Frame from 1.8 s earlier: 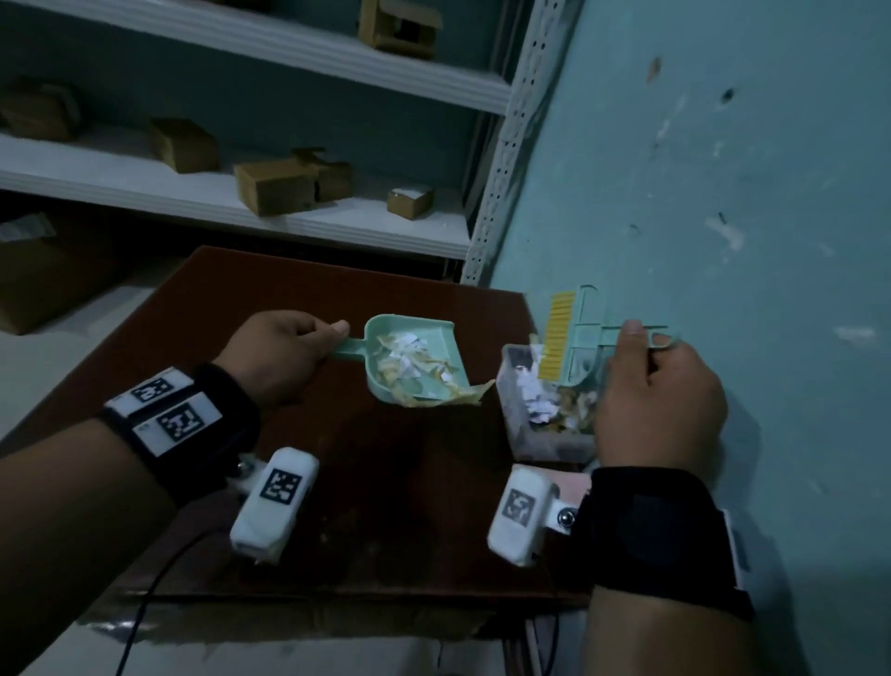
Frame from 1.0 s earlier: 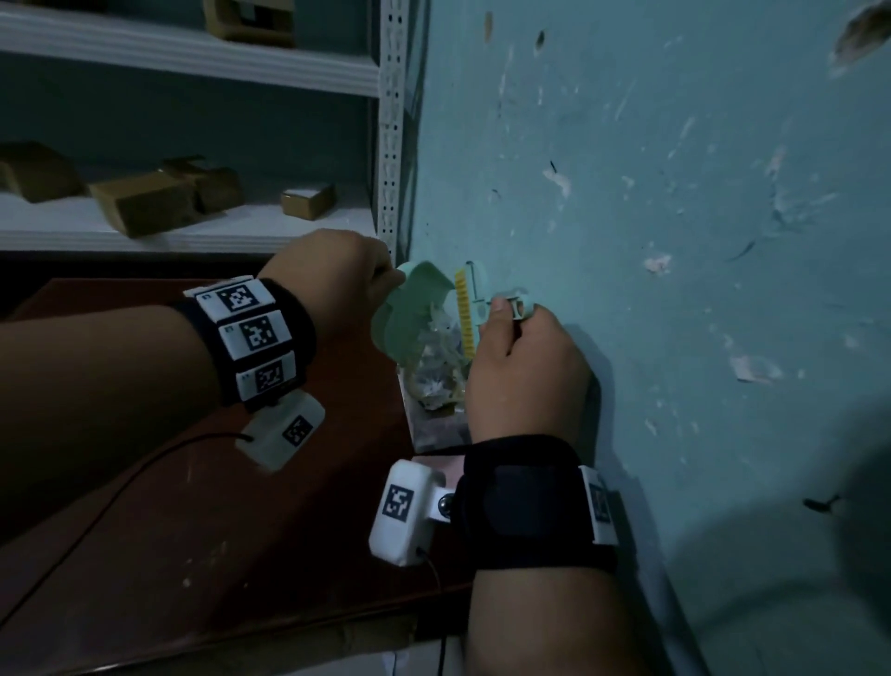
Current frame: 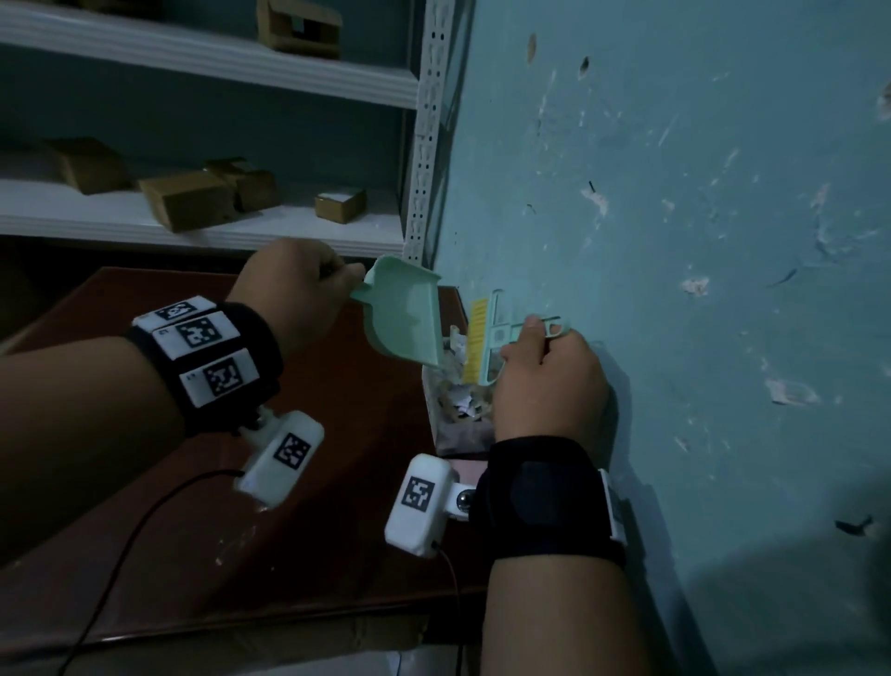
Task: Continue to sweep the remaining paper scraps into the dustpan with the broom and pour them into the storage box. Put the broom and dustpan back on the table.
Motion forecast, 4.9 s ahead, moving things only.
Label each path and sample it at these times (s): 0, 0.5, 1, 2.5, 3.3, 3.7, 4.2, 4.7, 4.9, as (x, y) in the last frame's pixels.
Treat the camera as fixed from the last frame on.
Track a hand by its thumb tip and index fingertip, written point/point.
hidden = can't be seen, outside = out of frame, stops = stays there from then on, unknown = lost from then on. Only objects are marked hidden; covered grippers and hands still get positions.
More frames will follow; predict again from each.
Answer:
mint green dustpan: (401, 309) (173, 377) outside outside outside (13, 562) (5, 558) outside outside
small broom with yellow bristles: (494, 336) (320, 377) (102, 407) (105, 486) (252, 484) (43, 529) (18, 538) (149, 412) outside
left hand: (361, 259)/(343, 290) (55, 340)/(69, 382) outside outside outside outside outside outside outside
right hand: (546, 311)/(523, 348) (372, 324)/(350, 380) (112, 405)/(136, 420) (158, 412)/(157, 469) (250, 409)/(281, 441) (59, 442)/(98, 488) (16, 451)/(61, 496) (134, 399)/(177, 426) outside/(9, 471)

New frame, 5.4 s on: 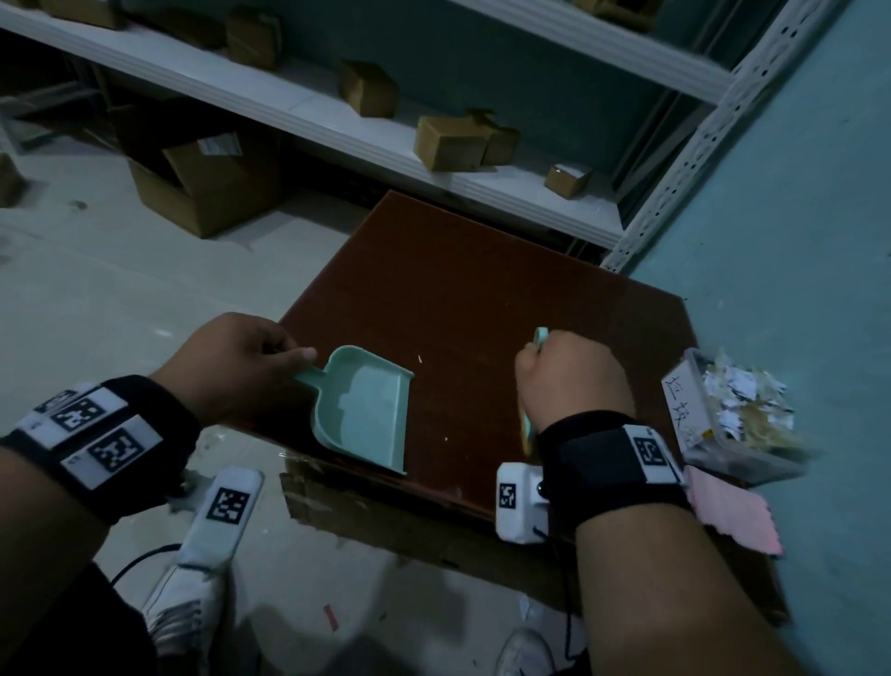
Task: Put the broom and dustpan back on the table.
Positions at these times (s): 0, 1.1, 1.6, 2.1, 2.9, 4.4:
mint green dustpan: (361, 407) (436, 407) (669, 352) (730, 337) (594, 303) (326, 332)
small broom with yellow bristles: (529, 397) (674, 335) (884, 379) (834, 378) (758, 342) (338, 330)
left hand: (318, 347)/(302, 373) (404, 353)/(391, 381) (696, 291)/(664, 313) (789, 285)/(749, 300) (609, 251)/(583, 280) (266, 318)/(326, 376)
right hand: (528, 336)/(540, 371) (776, 314)/(725, 354) outside outside (877, 365)/(820, 382) (332, 351)/(336, 337)

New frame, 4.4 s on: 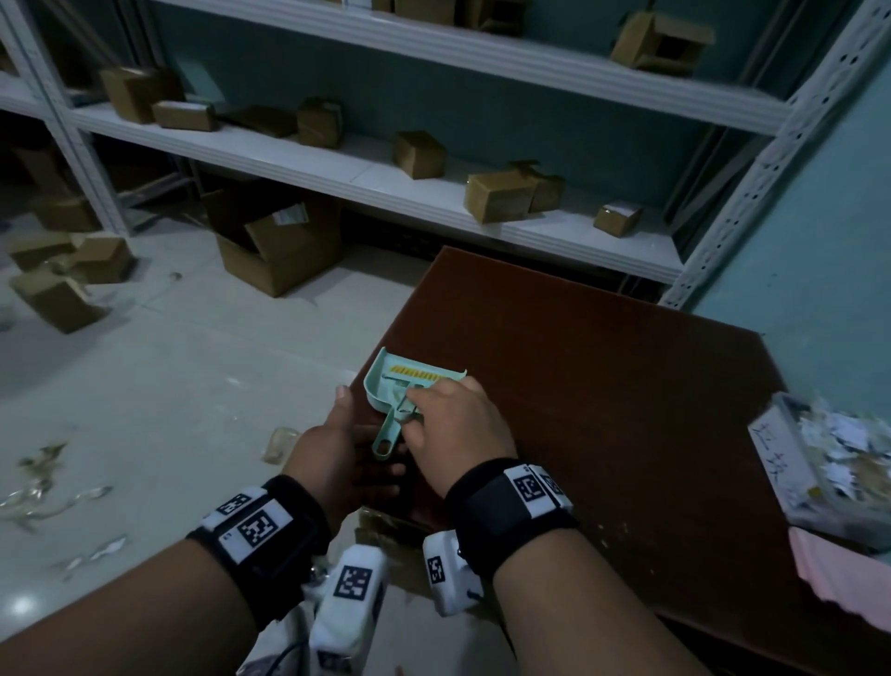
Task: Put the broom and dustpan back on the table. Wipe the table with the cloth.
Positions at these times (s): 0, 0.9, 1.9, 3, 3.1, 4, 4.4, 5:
pink cloth: (842, 574) (842, 574) (863, 574) (515, 410) (519, 390) (600, 331) (553, 319) (619, 347)
left hand: (348, 384)/(401, 435) (339, 369)/(383, 421) (537, 483)/(519, 451) (506, 471)/(505, 430) (515, 469)/(510, 438) (526, 463)/(529, 410) stops
right hand: (408, 413)/(410, 397) (434, 429)/(415, 385) (781, 534)/(793, 558) (518, 438)/(502, 414) (519, 410)/(507, 388) (550, 342)/(582, 349) (523, 325)/(535, 315) (558, 343)/(591, 359)

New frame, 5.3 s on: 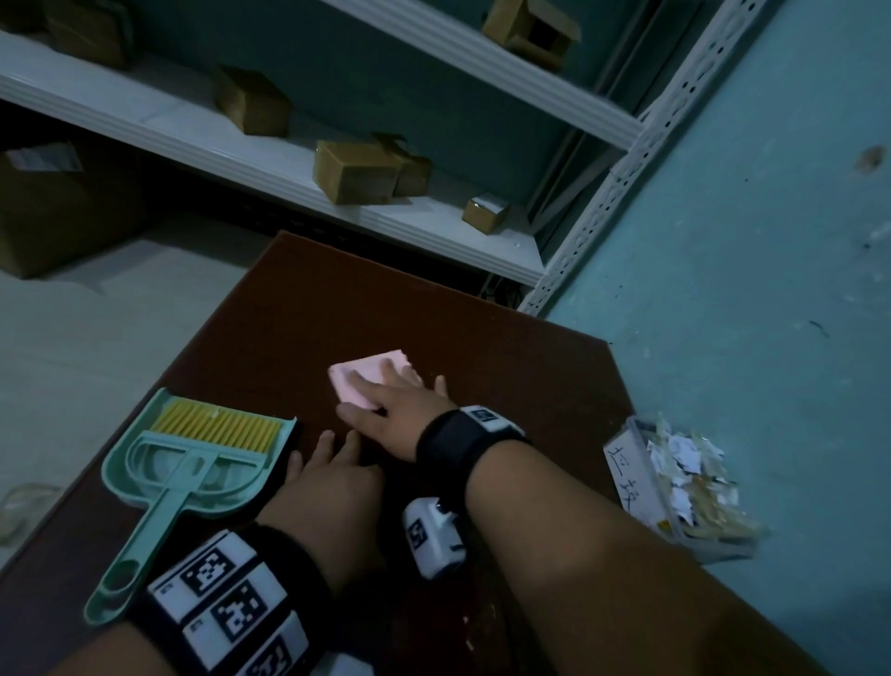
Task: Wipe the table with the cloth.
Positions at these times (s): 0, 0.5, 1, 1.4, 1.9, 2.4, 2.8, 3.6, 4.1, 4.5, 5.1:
pink cloth: (373, 379) (538, 415) (371, 445) (556, 473) (471, 500) (427, 554) (578, 563) (537, 614) (505, 649) (495, 672) (701, 640)
left hand: (392, 542)/(398, 460) (376, 556)/(378, 469) (360, 592)/(354, 525) (342, 625)/(336, 538) (331, 634)/(327, 544) (311, 659)/(310, 580) (301, 665)/(302, 586) outside/(289, 603) (295, 664)/(296, 582) (293, 663)/(298, 582) (294, 648)/(300, 581)
right hand: (341, 406)/(353, 373) (492, 428)/(520, 405) (348, 476)/(338, 438) (548, 513)/(535, 459) (470, 556)/(438, 481) (438, 639)/(395, 537) (566, 624)/(549, 539) outside/(502, 586) outside/(462, 614) outside/(461, 653) outside/(676, 611)

